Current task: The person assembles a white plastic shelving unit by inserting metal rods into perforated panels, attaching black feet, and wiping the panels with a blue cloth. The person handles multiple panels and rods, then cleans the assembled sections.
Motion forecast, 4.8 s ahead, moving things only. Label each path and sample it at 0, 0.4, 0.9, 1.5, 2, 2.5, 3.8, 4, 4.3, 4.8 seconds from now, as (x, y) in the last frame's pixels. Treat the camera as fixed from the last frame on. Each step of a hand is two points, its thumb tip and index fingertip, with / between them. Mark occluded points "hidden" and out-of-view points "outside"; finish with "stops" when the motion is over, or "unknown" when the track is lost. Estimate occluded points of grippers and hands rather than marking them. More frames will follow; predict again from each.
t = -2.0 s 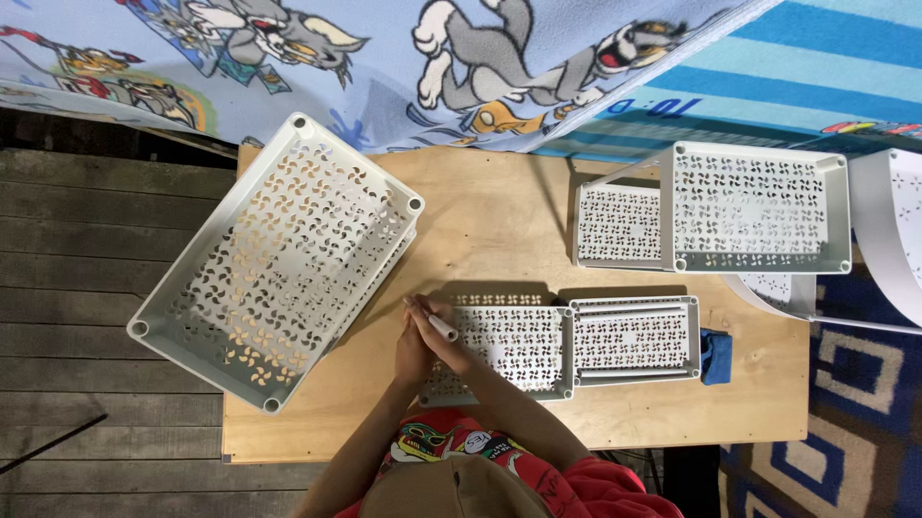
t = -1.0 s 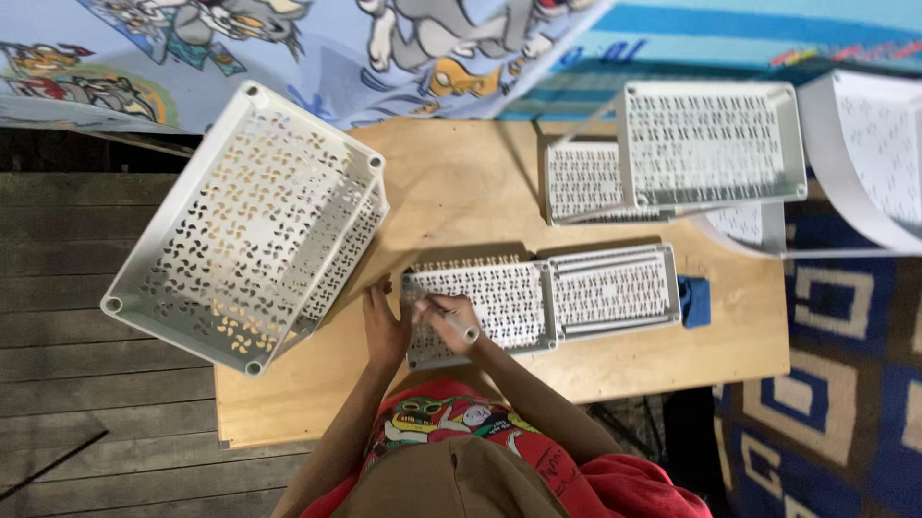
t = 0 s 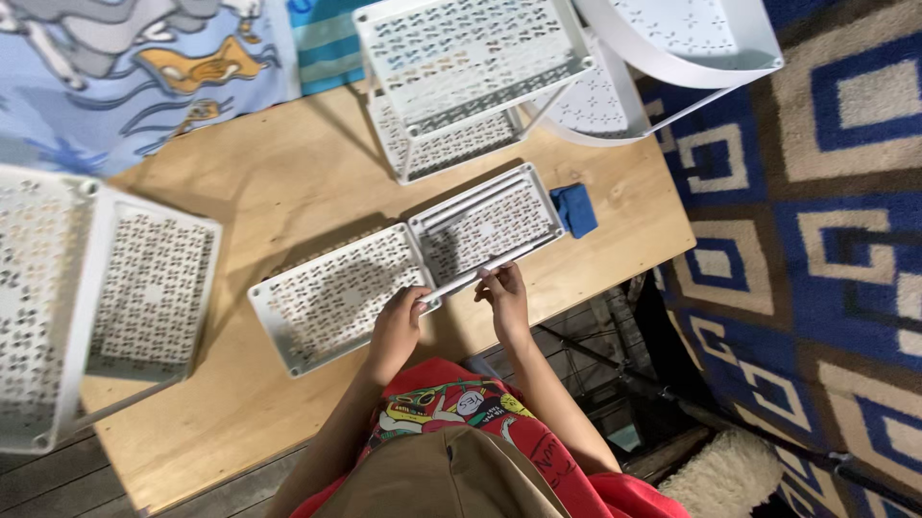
white rod: (458, 283) (485, 247) (477, 222) (481, 202) stops
black caster wheel: hidden hidden hidden hidden hidden hidden (412, 258) (406, 250) (401, 242) (399, 227)
black caster wheel: hidden hidden hidden hidden hidden hidden (418, 321) (425, 316) (427, 310) (426, 304)
black caster wheel: hidden hidden hidden hidden hidden hidden (276, 388) (285, 382) (288, 373) (283, 366)
black caster wheel: hidden hidden hidden hidden hidden hidden (226, 333) (232, 321) (237, 300) (230, 286)
left hand: (422, 303)/(426, 291) (460, 264)/(463, 250) (458, 237)/(460, 228) (455, 235)/(457, 222) (312, 364)/(287, 333) (282, 381)/(261, 340) (253, 332)/(244, 322) (259, 326)/(250, 323) (263, 313)/(257, 309) (338, 313)/(283, 280)
right hand: (483, 271)/(489, 268) (521, 224)/(522, 225) (514, 213)/(513, 214) (492, 234)/(492, 227) (450, 302)/(429, 269) (436, 295)/(425, 271) (394, 254)/(400, 255) (387, 246)/(392, 243) (387, 231)/(397, 221) (385, 232)/(399, 223)

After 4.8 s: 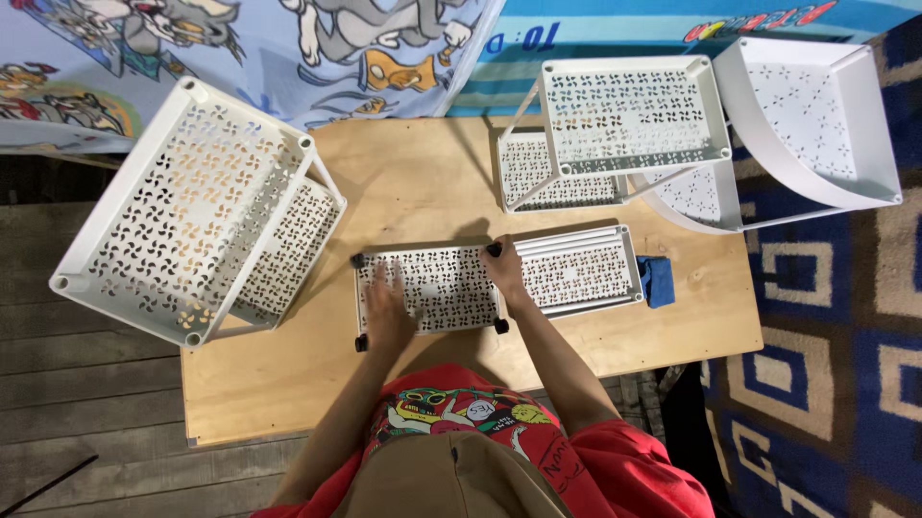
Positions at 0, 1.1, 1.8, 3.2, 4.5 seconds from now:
black caster wheel: (494, 249) (497, 242) (496, 246) (497, 242) (528, 268)
left hand: (425, 308)/(392, 264) (455, 335)/(442, 282) (456, 332)/(442, 283) (478, 332)/(478, 274) (507, 279)/(502, 249)
right hand: (481, 249)/(494, 245) (480, 236)/(488, 236) (484, 242)/(491, 247) (484, 242)/(491, 238) (530, 280)/(535, 263)

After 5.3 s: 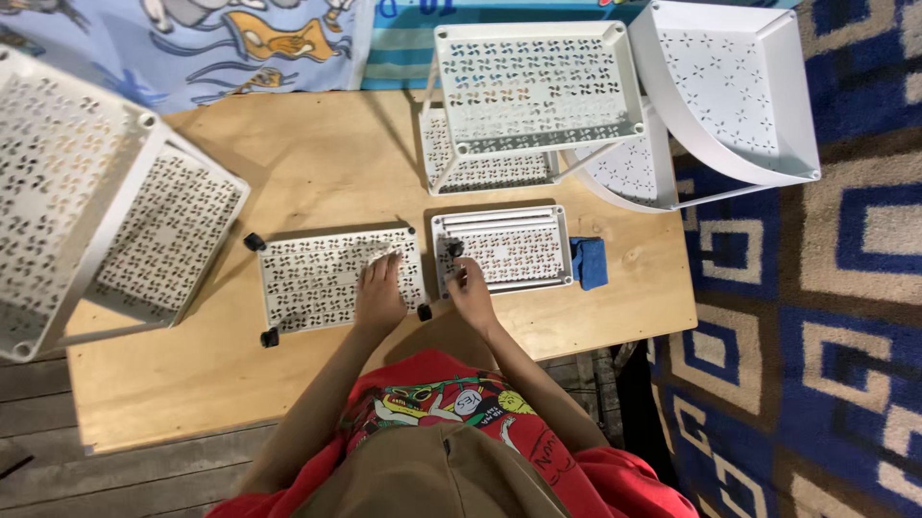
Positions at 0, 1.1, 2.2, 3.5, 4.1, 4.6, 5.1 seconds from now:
black caster wheel: (424, 311) (433, 303) (450, 302) (467, 247) (462, 241) stops
black caster wheel: (269, 338) (269, 338) (269, 338) (269, 338) (269, 338) (269, 338) (277, 319)
left hand: (397, 294)/(398, 254) (419, 314)/(426, 280) (426, 314)/(420, 280) (463, 304)/(459, 288) (315, 299)/(313, 284) (267, 299)/(262, 286) (279, 293)/(271, 286)
right hand: (448, 280)/(454, 260) (423, 303)/(431, 301) (437, 305)/(441, 293) (473, 259)/(475, 237) (401, 273)/(395, 263) (284, 341)/(295, 304) (262, 324)/(274, 318)

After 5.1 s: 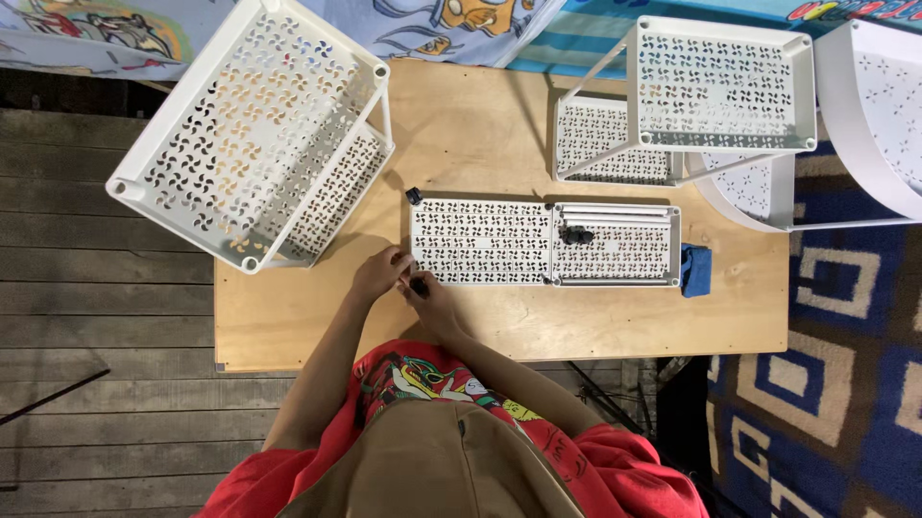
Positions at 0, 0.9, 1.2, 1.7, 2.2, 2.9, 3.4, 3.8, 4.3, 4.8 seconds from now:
black caster wheel: (418, 285) (415, 283) (424, 282) (501, 267) (613, 277) (614, 241) (595, 233) stops
left hand: (413, 259)/(400, 252) (421, 258)/(404, 240) (418, 260)/(405, 240) (435, 253)/(421, 226) (567, 290)/(585, 264) (585, 278)/(592, 254) (551, 262)/(561, 244) (446, 249)/(442, 227) (421, 244)/(397, 200) (419, 243)/(404, 222)
right hand: (400, 287)/(408, 283) (406, 286)/(411, 282) (411, 280)/(417, 284) (485, 270)/(499, 249) (603, 275)/(607, 263) (608, 242)/(617, 232) (609, 246)/(606, 238) (510, 234)/(505, 231) (412, 217)/(427, 197) (397, 203)/(407, 193)

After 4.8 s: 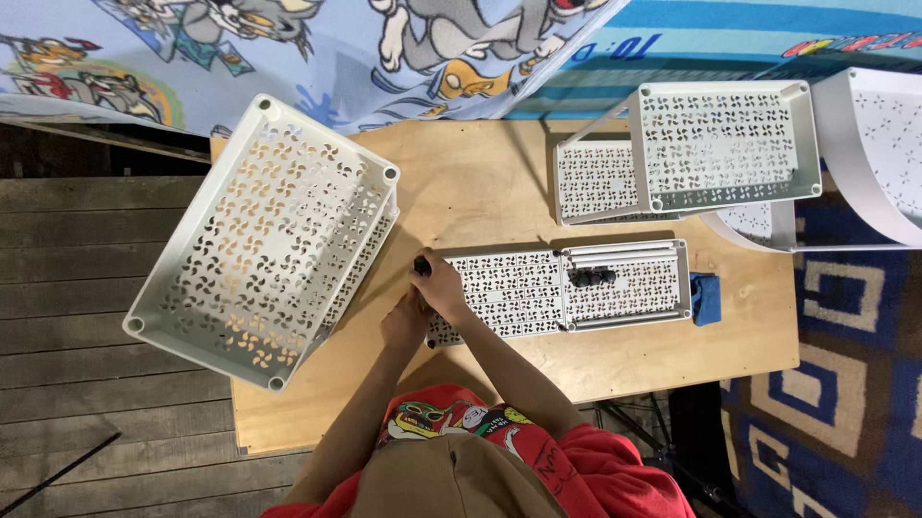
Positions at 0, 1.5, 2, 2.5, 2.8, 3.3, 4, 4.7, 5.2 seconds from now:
black caster wheel: (422, 266) (567, 327) (629, 309) (632, 287) stops
blue cloth: (706, 298) (706, 298) (706, 298) (706, 298) (706, 298) (714, 312) (725, 324) (602, 330) (476, 276)
left hand: (433, 305)/(417, 285) (555, 331)/(562, 313) (610, 329)/(616, 312) (613, 313)/(615, 284) (680, 319)/(691, 299) (705, 310)/(715, 282) (727, 315)/(734, 298) (601, 328)/(606, 301) (451, 348)/(429, 301)
right hand: (410, 272)/(418, 259) (554, 330)/(563, 316) (622, 317)/(632, 299) (620, 295)/(634, 277) (681, 309)/(695, 297) (710, 327)/(731, 308) (723, 327)/(722, 325) (603, 332)/(594, 314) (495, 289)/(486, 268)

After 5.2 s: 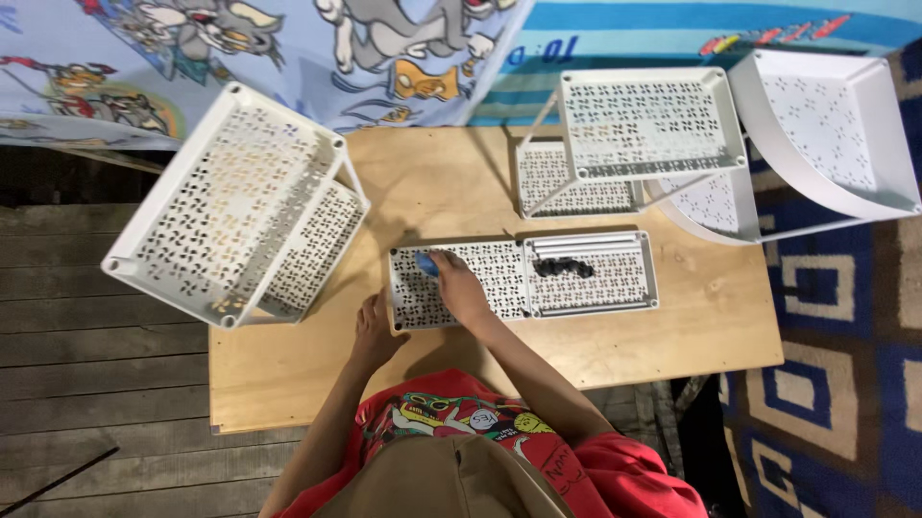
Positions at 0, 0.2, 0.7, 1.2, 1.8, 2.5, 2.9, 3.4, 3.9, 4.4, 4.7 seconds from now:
blue cloth: (426, 263) (404, 262) (407, 285) (409, 266) (420, 294) (440, 320) (453, 257) (449, 320) (468, 265) (484, 280) (486, 269)
left hand: (407, 335)/(383, 288) (404, 337)/(380, 288) (398, 331)/(383, 288) (401, 332)/(386, 288) (408, 331)/(398, 288) (429, 330)/(412, 266) (444, 335)/(434, 269) (438, 335)/(435, 268) (444, 338)/(435, 268) stops
right hand: (444, 274)/(434, 255) (423, 281)/(402, 254) (419, 311)/(397, 287) (422, 284)/(409, 254) (445, 313)/(420, 283) (452, 337)/(435, 312) (463, 274)/(448, 244) (466, 331)/(447, 309) (480, 285)/(463, 256) (502, 295)/(490, 268) (502, 288)/(482, 259)

